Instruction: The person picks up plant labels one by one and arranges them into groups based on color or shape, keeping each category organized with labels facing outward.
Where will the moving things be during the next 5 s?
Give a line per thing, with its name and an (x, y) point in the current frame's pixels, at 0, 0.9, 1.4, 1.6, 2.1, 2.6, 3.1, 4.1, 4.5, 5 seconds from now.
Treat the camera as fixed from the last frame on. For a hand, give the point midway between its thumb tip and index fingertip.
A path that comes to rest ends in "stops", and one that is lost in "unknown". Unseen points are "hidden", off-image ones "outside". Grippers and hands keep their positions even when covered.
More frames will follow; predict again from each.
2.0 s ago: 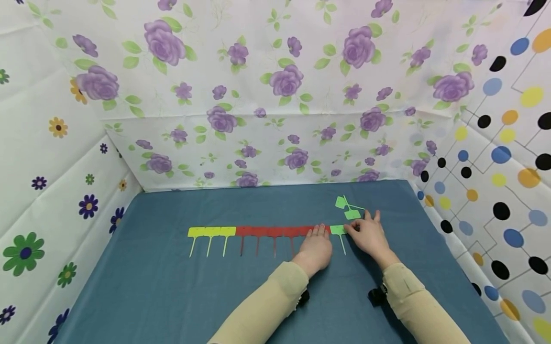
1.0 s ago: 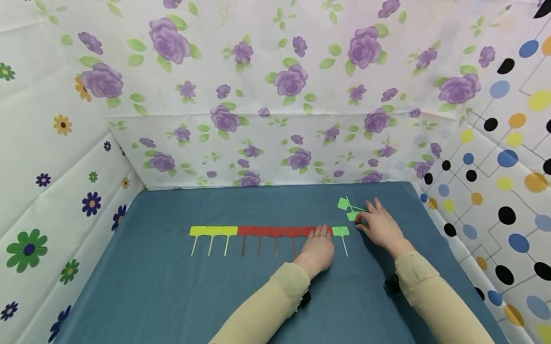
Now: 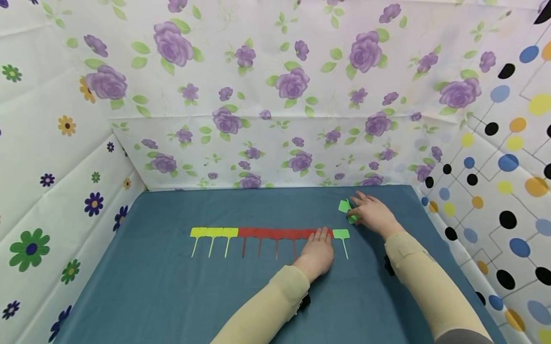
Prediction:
green T-shaped plant label: (343, 205) (343, 205) (343, 206) (343, 207) (345, 207) (347, 207) (346, 207) (351, 211) (356, 208) (356, 208)

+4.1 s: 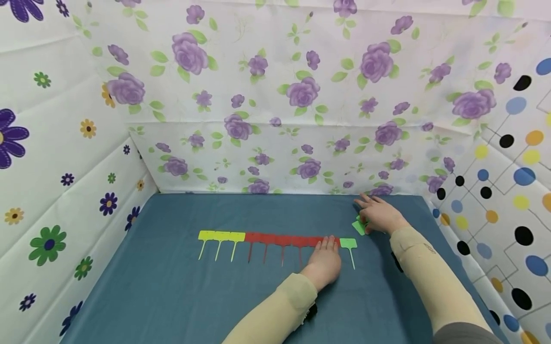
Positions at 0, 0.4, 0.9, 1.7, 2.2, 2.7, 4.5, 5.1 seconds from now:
green T-shaped plant label: (359, 227) (361, 227) (357, 225) (367, 228) (368, 239) (367, 240) stops
right hand: (360, 230) (361, 230) (355, 227) (365, 233) (367, 243) (365, 245) stops

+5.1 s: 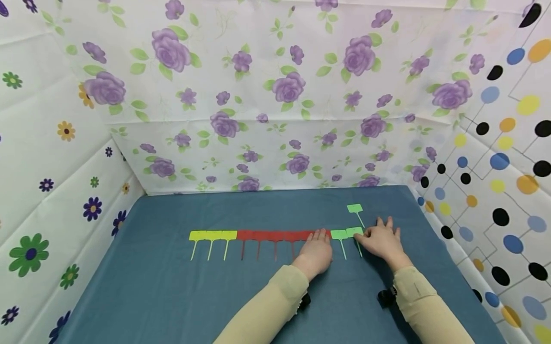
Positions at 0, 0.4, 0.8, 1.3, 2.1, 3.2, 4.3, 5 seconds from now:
right hand: (355, 240) (356, 241) (357, 238) (360, 231) (370, 225) (371, 217) (352, 206) (352, 207)

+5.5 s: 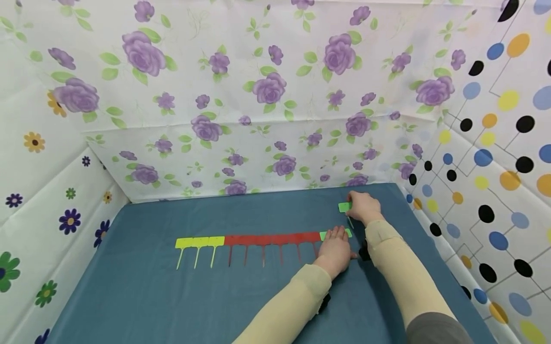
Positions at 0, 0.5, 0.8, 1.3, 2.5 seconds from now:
green T-shaped plant label: (345, 207) (354, 204) (360, 208) (362, 227) hidden
right hand: (343, 208) (354, 201) (360, 206) (363, 220) unknown

